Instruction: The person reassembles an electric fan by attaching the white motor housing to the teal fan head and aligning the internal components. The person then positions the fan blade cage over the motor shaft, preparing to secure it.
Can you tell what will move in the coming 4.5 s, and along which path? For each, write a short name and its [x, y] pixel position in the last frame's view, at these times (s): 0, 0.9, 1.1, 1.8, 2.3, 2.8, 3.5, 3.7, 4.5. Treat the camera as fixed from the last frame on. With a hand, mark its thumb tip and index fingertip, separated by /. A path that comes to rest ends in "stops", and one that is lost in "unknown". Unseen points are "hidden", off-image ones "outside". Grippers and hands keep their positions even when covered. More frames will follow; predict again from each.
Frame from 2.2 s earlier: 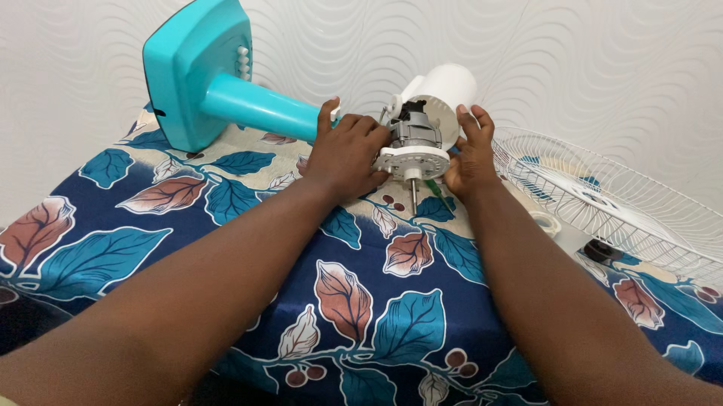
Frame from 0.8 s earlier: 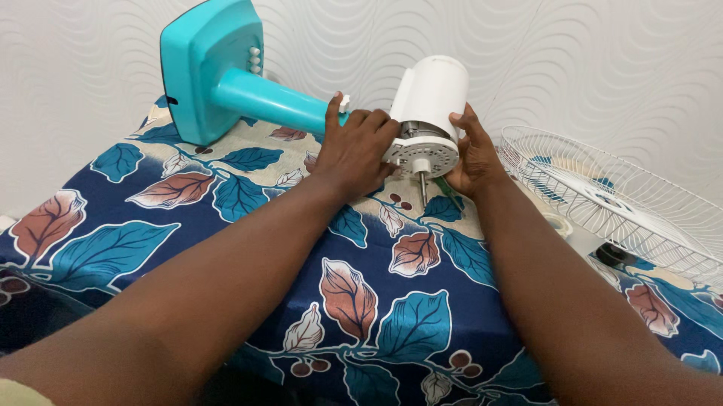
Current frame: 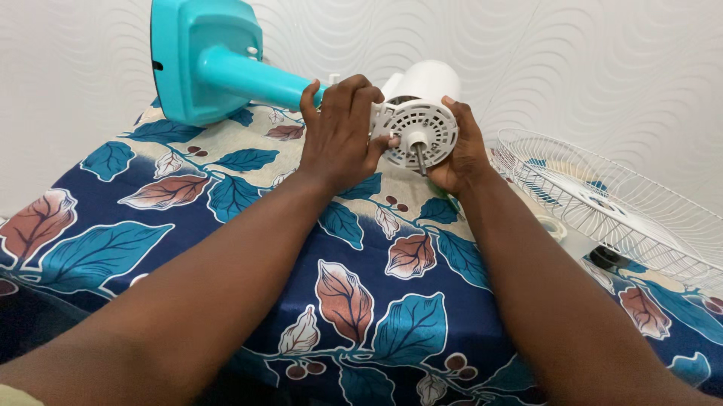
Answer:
teal fan body with motor: [251, 78] [257, 37] [266, 32] [276, 35] [284, 34] [274, 21] [282, 9] [283, 9] [278, 17]
white motor housing: [427, 88] [404, 127] [399, 140] [390, 145] [389, 141] [393, 145] stops
left hand: [395, 140]/[380, 96] [399, 32]/[372, 37] [405, 44]/[372, 60] [386, 15]/[379, 21] [305, 29]/[329, 42] [325, 16]/[285, 48] outside/[281, 27] outside/[309, 27] [307, 18]/[319, 46]
right hand: [450, 97]/[406, 103] [457, 100]/[418, 147] [448, 113]/[412, 171] [417, 111]/[426, 76] [421, 100]/[427, 83] [428, 105]/[430, 90] [422, 106]/[431, 92] [428, 103]/[434, 92] [433, 103]/[437, 87]

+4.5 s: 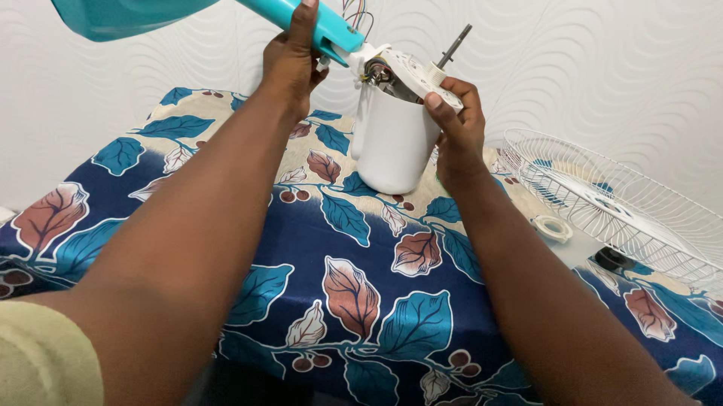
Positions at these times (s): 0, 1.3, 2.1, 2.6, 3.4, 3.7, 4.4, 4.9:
teal fan body with motor: [277, 8] [272, 29] stops
left hand: [307, 9]/[318, 38] [325, 29]/[330, 40] [349, 34]/[372, 52] [358, 38]/[402, 62] [354, 52]/[393, 76] [344, 80]/[363, 83] [332, 60]/[344, 60] [337, 52]/[340, 54]
right hand: [434, 98]/[438, 81] [434, 97]/[443, 82] [429, 91]/[459, 61] [426, 95]/[443, 70] [425, 96]/[438, 79] [428, 93]/[439, 80] [427, 95]/[441, 79] [420, 99]/[450, 78]

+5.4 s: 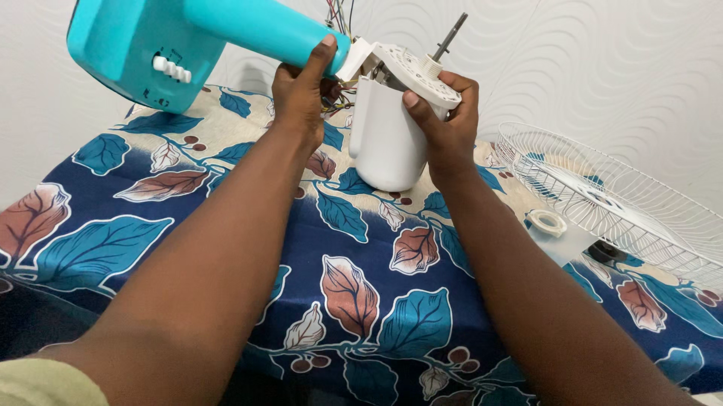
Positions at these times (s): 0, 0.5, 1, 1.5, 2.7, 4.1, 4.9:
left hand: [329, 42]/[320, 51] [330, 50]/[329, 51] [340, 48]/[348, 54] [347, 52]/[340, 51] [364, 66]/[375, 82] [390, 87]/[392, 84] [369, 64]/[366, 109]
right hand: [412, 97]/[441, 77] [417, 96]/[444, 76] [417, 95]/[449, 67] [417, 98]/[457, 62] [419, 92]/[446, 69] [416, 82]/[447, 69] [417, 83]/[447, 72]

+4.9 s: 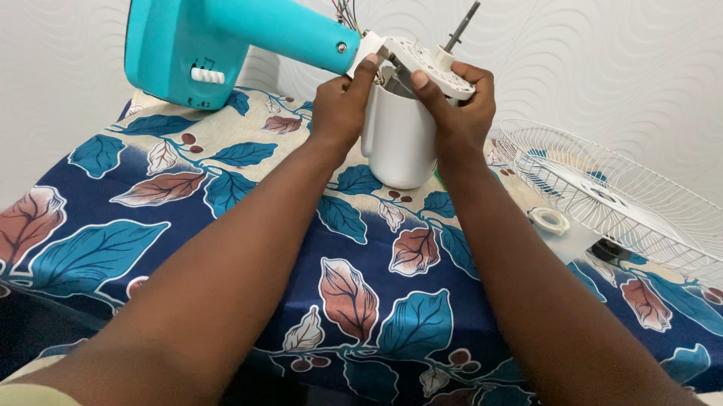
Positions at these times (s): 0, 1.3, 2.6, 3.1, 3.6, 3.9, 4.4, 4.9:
left hand: [373, 61]/[369, 107] [387, 71]/[388, 76] [389, 86]/[383, 88] [393, 89]/[388, 93] [387, 89]/[390, 96] [403, 85]/[399, 88] [388, 69]/[385, 104] [391, 71]/[394, 100]
right hand: [421, 81]/[451, 69] [428, 91]/[452, 72] [442, 88]/[454, 66] [444, 84]/[452, 71] [428, 79]/[435, 51] [431, 57]/[421, 62] [430, 60]/[420, 65] [433, 61]/[423, 69]

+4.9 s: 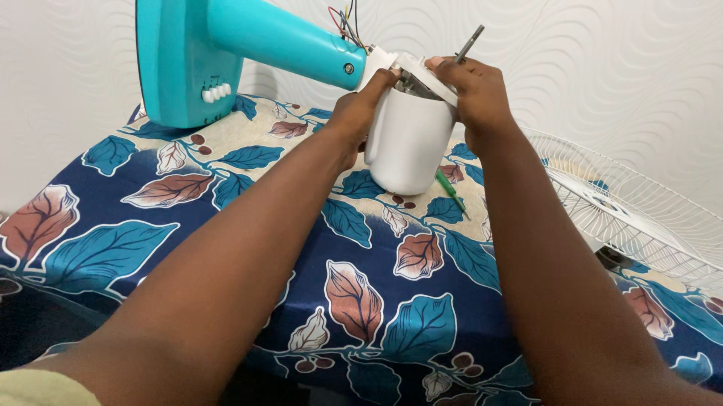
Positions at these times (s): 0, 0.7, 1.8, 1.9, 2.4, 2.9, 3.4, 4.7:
teal fan body with motor: [277, 36] [275, 38] [272, 34] [272, 34] [276, 35] [300, 13] [312, 3] [257, 58]
white motor housing: [409, 142] [413, 141] [409, 140] [410, 140] [410, 142] [414, 140] [409, 144] [422, 129]
left hand: [396, 74]/[397, 103] [397, 91]/[398, 99] [332, 54]/[360, 70] [307, 49]/[321, 53] [331, 35]/[337, 62] [352, 26]/[348, 41] outside/[351, 37] [295, 70]/[315, 83]
right hand: [437, 65]/[427, 73] [432, 60]/[428, 66] [476, 66]/[443, 70] [472, 71]/[428, 75] [468, 97]/[461, 83] [476, 97]/[467, 92] [460, 95]/[460, 74] [452, 94]/[448, 109]

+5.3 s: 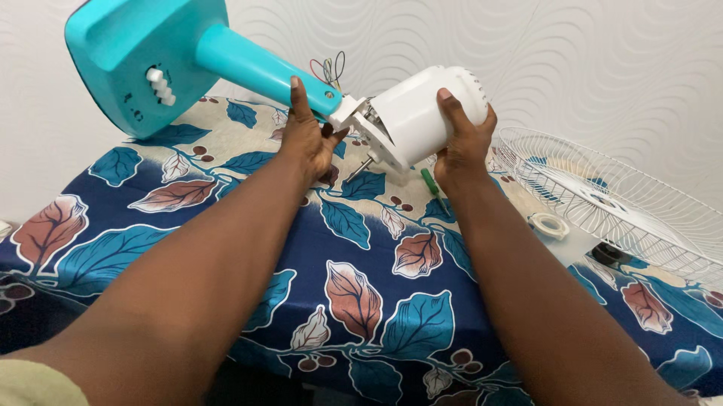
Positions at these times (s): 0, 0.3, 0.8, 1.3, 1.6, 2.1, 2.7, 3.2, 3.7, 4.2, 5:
teal fan body with motor: [260, 69] [280, 71] [278, 73] [268, 64] [272, 62] [268, 63] [280, 64] [281, 64] [277, 60] [269, 59] [268, 62]
left hand: [291, 85]/[309, 92] [315, 83]/[334, 96] [383, 121]/[340, 109] [371, 117]/[342, 105] [374, 117]/[337, 96] [372, 119]/[335, 97] [391, 139]/[375, 113] [396, 118]/[376, 110] [398, 114]/[375, 107] [378, 110]/[380, 120] [381, 109]/[379, 114]
right hand: [443, 96]/[469, 94] [464, 100]/[461, 96] [462, 104]/[450, 100] [453, 107]/[441, 96] [445, 112]/[449, 97] [442, 114]/[445, 95] [447, 108]/[447, 106] [445, 108]/[459, 109] [453, 105]/[435, 114] [460, 104]/[434, 104] [459, 108]/[439, 113]

